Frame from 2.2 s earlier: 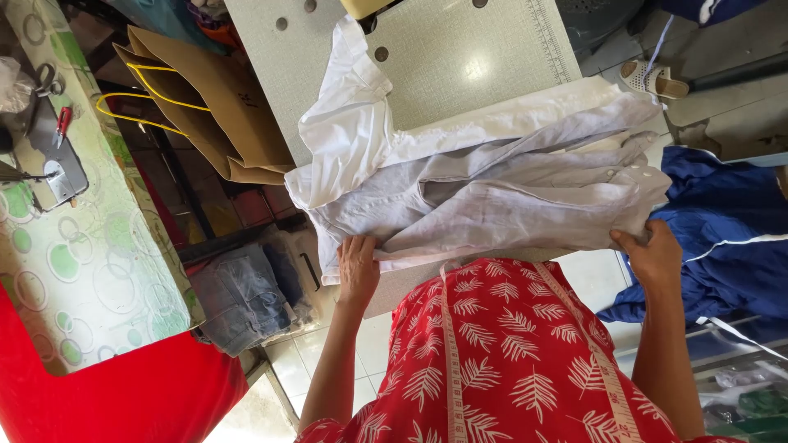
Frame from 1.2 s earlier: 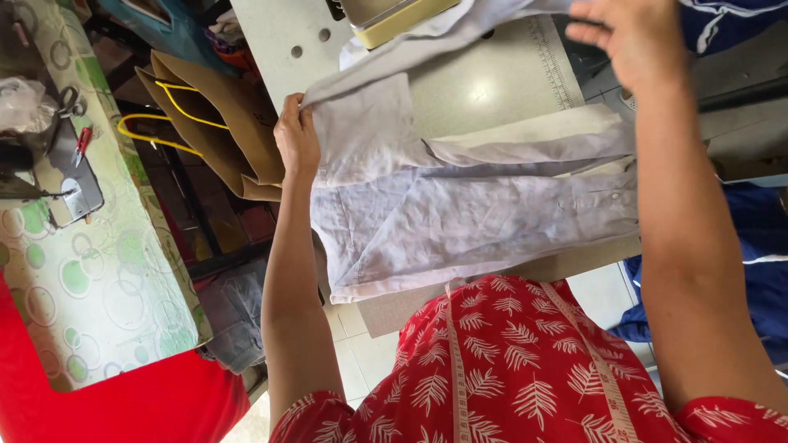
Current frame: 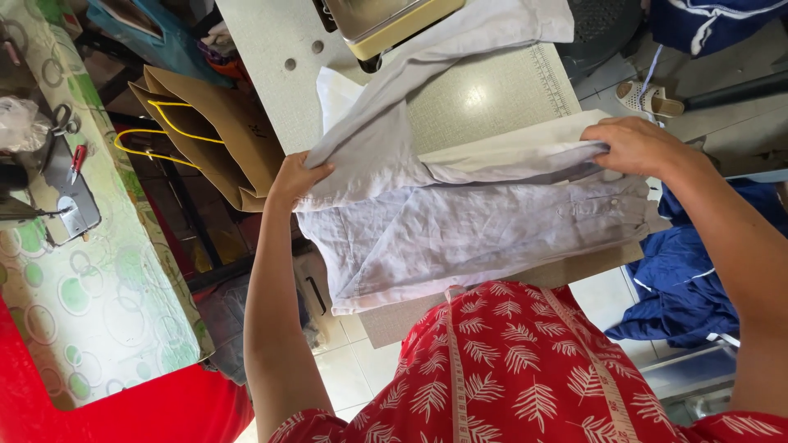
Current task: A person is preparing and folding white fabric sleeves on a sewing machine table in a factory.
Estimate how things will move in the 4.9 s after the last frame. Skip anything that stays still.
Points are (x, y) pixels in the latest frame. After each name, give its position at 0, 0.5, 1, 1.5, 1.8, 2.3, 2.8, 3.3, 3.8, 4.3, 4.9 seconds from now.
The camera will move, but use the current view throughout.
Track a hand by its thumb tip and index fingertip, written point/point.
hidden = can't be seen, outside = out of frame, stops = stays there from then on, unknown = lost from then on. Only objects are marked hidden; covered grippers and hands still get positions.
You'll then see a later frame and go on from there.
light grey long-sleeved shirt: (468, 215) (460, 235) (448, 249) (450, 261) (440, 277) (443, 282) (449, 329) (444, 326) (433, 285) (401, 379) (396, 382)
white shirt: (480, 150) (474, 150) (469, 154) (466, 181) (465, 186) (471, 188) (446, 192) (446, 192) (446, 192) (446, 192) (431, 198)
left hand: (336, 167)/(332, 159) (335, 179)/(322, 174) (343, 166)/(332, 155) (345, 250)/(343, 229) (349, 253)/(333, 231) (433, 170)/(415, 143) (457, 255)/(473, 234) (460, 351)/(469, 331) (450, 366)/(451, 358) (399, 351)/(386, 316) (357, 224)/(325, 219)
right hand: (600, 159)/(590, 154) (593, 170)/(579, 146) (586, 162)/(576, 154) (612, 197)/(588, 183) (630, 209)/(588, 181) (588, 227)/(578, 205) (542, 192)/(490, 190) (635, 288)/(624, 256) (543, 381)/(566, 376) (412, 283)/(394, 264) (471, 267)/(466, 255)

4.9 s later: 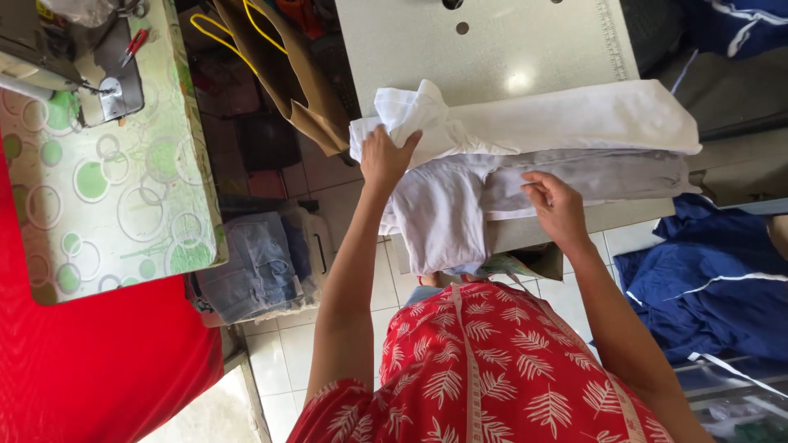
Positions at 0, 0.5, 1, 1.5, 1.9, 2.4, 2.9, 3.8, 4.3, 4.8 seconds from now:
white shirt: (492, 128) (485, 134) (474, 137) (481, 135) (482, 141) (477, 144) (482, 149) (486, 145) stops
left hand: (424, 133)/(386, 132) (437, 276)/(442, 273) (410, 219)/(409, 218) (407, 205)/(403, 208) (393, 212)/(394, 209) (384, 198)/(383, 204) (386, 197)/(381, 190) (375, 159)/(372, 164) (365, 145)/(363, 144) (377, 158)/(370, 166)
right hand: (526, 189)/(524, 177) (501, 190)/(483, 196) (450, 221)/(466, 219) (483, 222)/(479, 212) (477, 240)/(475, 227) (481, 191)/(492, 189) (477, 199)/(480, 195) (494, 170)/(493, 179) (488, 167)/(494, 175) (492, 167)/(500, 172)

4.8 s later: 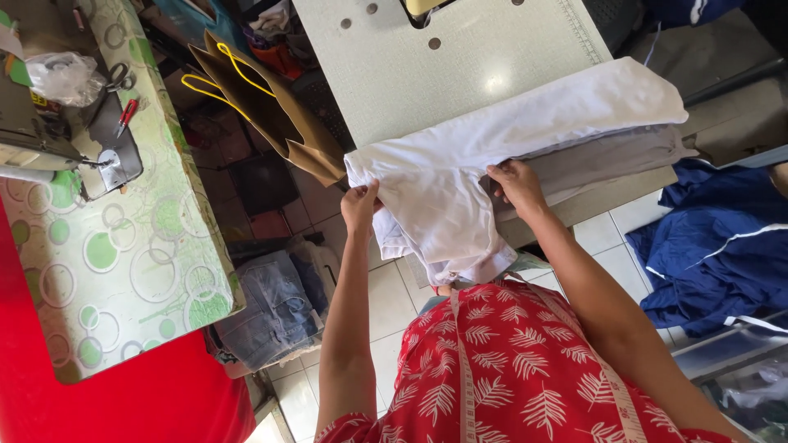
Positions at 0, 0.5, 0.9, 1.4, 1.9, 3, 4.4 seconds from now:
white shirt: (480, 148) (478, 150) (470, 147) (472, 147) (488, 128) (495, 138) (476, 142)
left hand: (375, 179)/(369, 188) (378, 191)/(375, 193) (396, 201)/(389, 203) (386, 174)/(385, 172) (387, 130)/(383, 128) stops
right hand: (486, 168)/(495, 171) (479, 188)/(487, 184) (476, 186)/(486, 182) (480, 183)/(485, 179) (494, 108)/(501, 99) (555, 212)/(549, 207) (506, 232)/(503, 221)

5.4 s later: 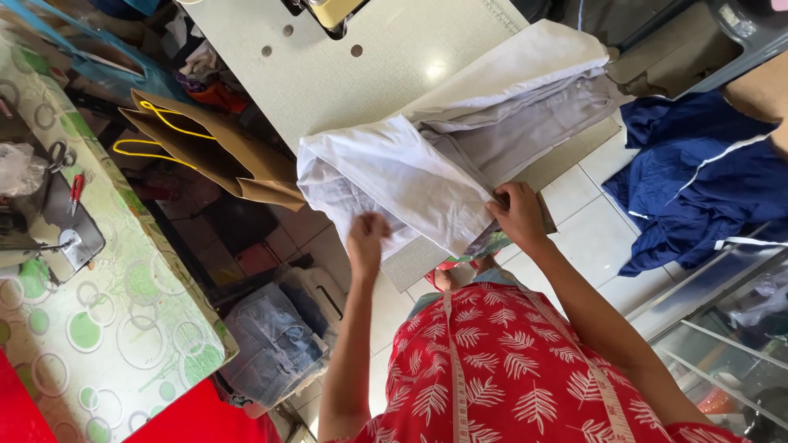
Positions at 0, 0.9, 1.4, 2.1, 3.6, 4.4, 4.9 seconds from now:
light grey long-sleeved shirt: (492, 150) (492, 150) (492, 150) (492, 150) (495, 133) stops
left hand: (379, 218)/(377, 216) (445, 240)/(438, 239) (446, 240)/(439, 237) (453, 237)/(446, 236) (447, 239)/(433, 241) stops

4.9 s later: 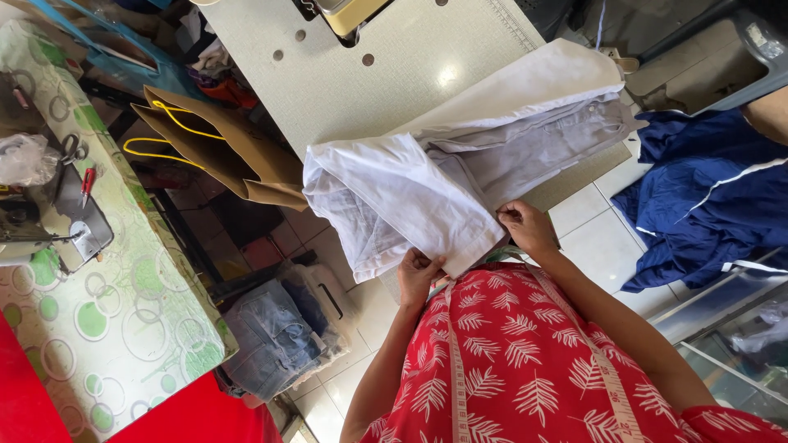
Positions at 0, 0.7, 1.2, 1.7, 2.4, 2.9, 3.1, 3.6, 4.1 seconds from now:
light grey long-sleeved shirt: (492, 162) (492, 164) (494, 164) (495, 161) (483, 184) (475, 180) (470, 173) (468, 169) (454, 141)
white shirt: (412, 148) (412, 149) (414, 144) (420, 148) (439, 138) (449, 124) (443, 123) (437, 116) (427, 72)
left hand: (446, 255)/(432, 255) (446, 257)/(437, 259) (442, 256)/(441, 249) (425, 240)/(421, 233) (390, 187)/(381, 170) (315, 192)/(312, 183) (299, 193)/(297, 182) (278, 220)/(275, 197) (202, 93)/(213, 94)
right hand: (498, 214)/(500, 210) (486, 234)/(496, 225) (488, 233)/(492, 229) (479, 216)/(478, 208) (460, 143)/(455, 123) (500, 175)/(492, 143) (549, 147)/(552, 99) (599, 102)/(588, 86) (584, 3)/outside

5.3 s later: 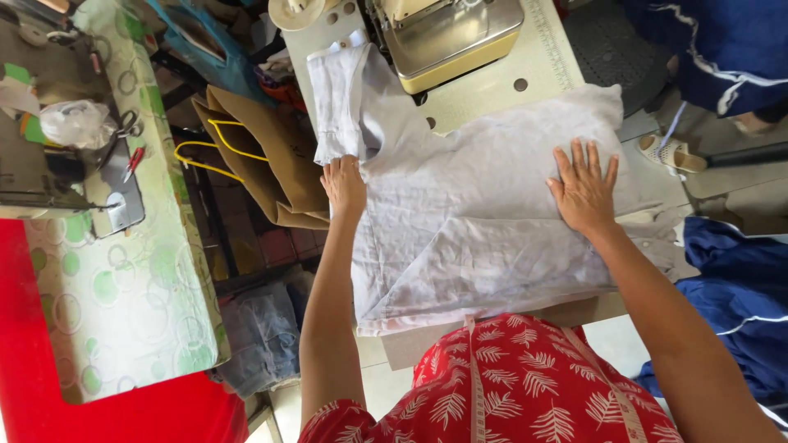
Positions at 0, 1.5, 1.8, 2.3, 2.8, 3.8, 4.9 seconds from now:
left hand: (354, 164)/(355, 162) (400, 211)/(392, 186) (381, 216)/(357, 193) unknown
right hand: (547, 179)/(554, 147) (546, 176)/(555, 145) (547, 175)/(557, 145) (548, 177)/(557, 146) (548, 176)/(557, 146) (522, 287)/(523, 257) (522, 286)/(518, 259)

